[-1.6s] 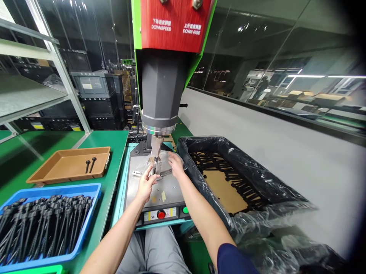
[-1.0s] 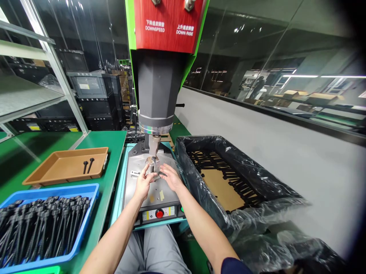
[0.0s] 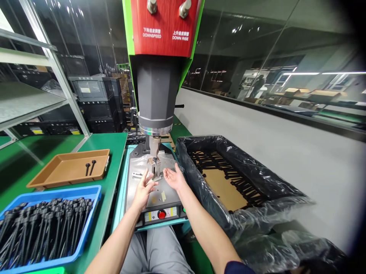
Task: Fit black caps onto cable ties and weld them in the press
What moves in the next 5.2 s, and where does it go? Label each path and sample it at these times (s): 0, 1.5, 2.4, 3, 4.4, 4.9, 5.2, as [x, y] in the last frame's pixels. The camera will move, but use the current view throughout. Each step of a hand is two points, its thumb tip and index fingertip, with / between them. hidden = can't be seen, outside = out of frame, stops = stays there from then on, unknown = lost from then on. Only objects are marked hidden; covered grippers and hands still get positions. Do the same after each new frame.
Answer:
black cable tie with cap: [154, 167] [154, 167] [154, 167] [155, 165] [153, 201] [147, 203] [137, 207]
left hand: [154, 181]/[148, 169] [131, 217]/[126, 204] [157, 176]/[144, 166] [155, 175]/[147, 163] [155, 205]/[157, 203] [150, 214]/[152, 206] [143, 219]/[147, 213]
right hand: [175, 164]/[168, 167] [188, 207]/[192, 196] [188, 203]/[189, 198] [156, 165]/[158, 159] [152, 201]/[153, 189] [147, 205]/[146, 204] [136, 210]/[139, 209]

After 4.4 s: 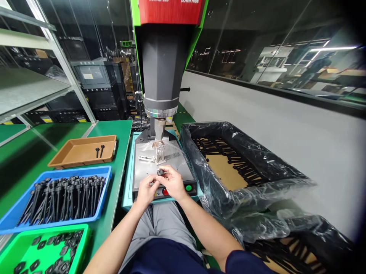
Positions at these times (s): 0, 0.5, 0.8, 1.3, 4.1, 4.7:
black cable tie with cap: [158, 175] [154, 176] [147, 179] [65, 203] hidden hidden
black cable tie: hidden hidden hidden hidden [174, 193] [147, 206]
left hand: [160, 180]/[162, 180] [156, 187]/[157, 182] [150, 191]/[153, 187] [71, 202]/[72, 199] unknown
right hand: [157, 177]/[158, 167] [153, 180]/[152, 179] [143, 183]/[146, 183] [138, 191]/[139, 189] [173, 197]/[173, 203] [147, 209]/[144, 216]

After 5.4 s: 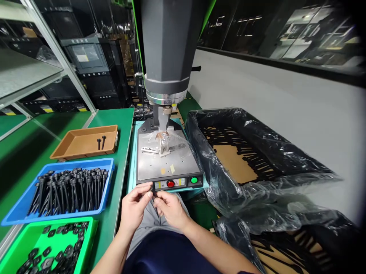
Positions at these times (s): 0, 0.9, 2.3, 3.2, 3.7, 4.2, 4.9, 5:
black cable tie: [156, 195] [166, 159] [163, 143] stops
small black cap: [153, 190] [165, 145] [163, 135] stops
left hand: [151, 194]/[151, 188] [160, 147]/[156, 140] [163, 149]/[156, 137] [169, 161]/[163, 148] [166, 159]/[157, 146] [164, 171]/[165, 163] [145, 182]/[138, 172] [145, 183]/[138, 172]
right hand: [156, 198]/[155, 203] [165, 146]/[164, 144] [164, 133]/[162, 132] [179, 141]/[177, 140] [174, 142]/[172, 141] [182, 160]/[178, 159] [196, 179]/[197, 168] [196, 179]/[197, 168]

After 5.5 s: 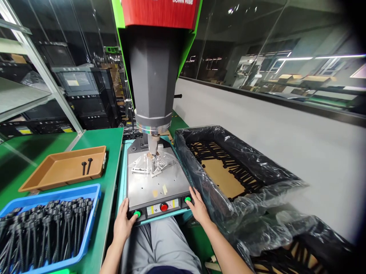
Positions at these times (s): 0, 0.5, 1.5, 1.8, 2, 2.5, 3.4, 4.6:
black cable tie: [153, 164] [153, 164] [153, 164] [153, 162] [153, 161] [153, 161] [161, 197] [11, 253]
small black cap: [153, 155] [153, 155] [153, 155] [153, 154] [154, 154] [154, 153] [164, 192] hidden
left hand: [134, 212]/[128, 198] [135, 212]/[128, 198] [155, 182]/[142, 168] [156, 182]/[142, 167] [156, 181]/[144, 165] [158, 181]/[146, 165] [163, 206]/[164, 198] [15, 252]/[16, 247]
right hand: [189, 200]/[190, 187] [188, 199]/[190, 187] [164, 188]/[161, 182] [156, 166]/[156, 158] [155, 159]/[157, 152] [156, 154]/[155, 150] [163, 200]/[162, 188] [147, 217]/[146, 205]

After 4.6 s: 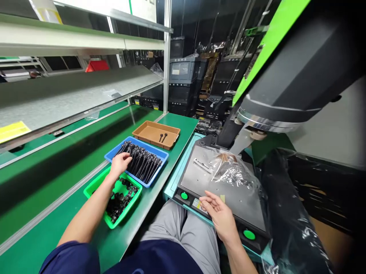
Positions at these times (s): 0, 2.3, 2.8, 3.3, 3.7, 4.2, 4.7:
black cable tie: hidden hidden hidden outside [216, 205] [219, 207] [224, 205]
small black cap: hidden hidden hidden [155, 176] [212, 191] [218, 197] [223, 198]

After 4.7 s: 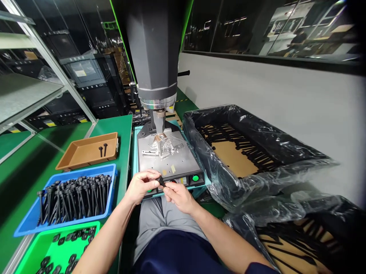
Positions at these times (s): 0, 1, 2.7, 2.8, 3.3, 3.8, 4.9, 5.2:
black cable tie: [164, 184] [175, 172] [160, 144] stops
small black cap: [160, 180] [171, 160] [159, 137] [160, 137] [161, 137] [161, 137] [161, 137] hidden
clear plastic film sheet: [166, 147] [166, 147] [163, 144] [163, 144] [170, 142] [172, 139] [170, 144] [170, 144]
left hand: [159, 185]/[159, 178] [155, 162]/[157, 156] [156, 156]/[153, 148] [156, 156]/[154, 148] [156, 156]/[153, 149] [160, 157]/[156, 149] [148, 188]/[139, 178] [148, 189]/[139, 178]
right hand: [164, 187]/[168, 198] [171, 159]/[171, 159] [160, 138]/[161, 135] [160, 138]/[161, 135] [172, 139]/[172, 135] [178, 141]/[177, 137] [197, 177]/[200, 167] [198, 177]/[200, 167]

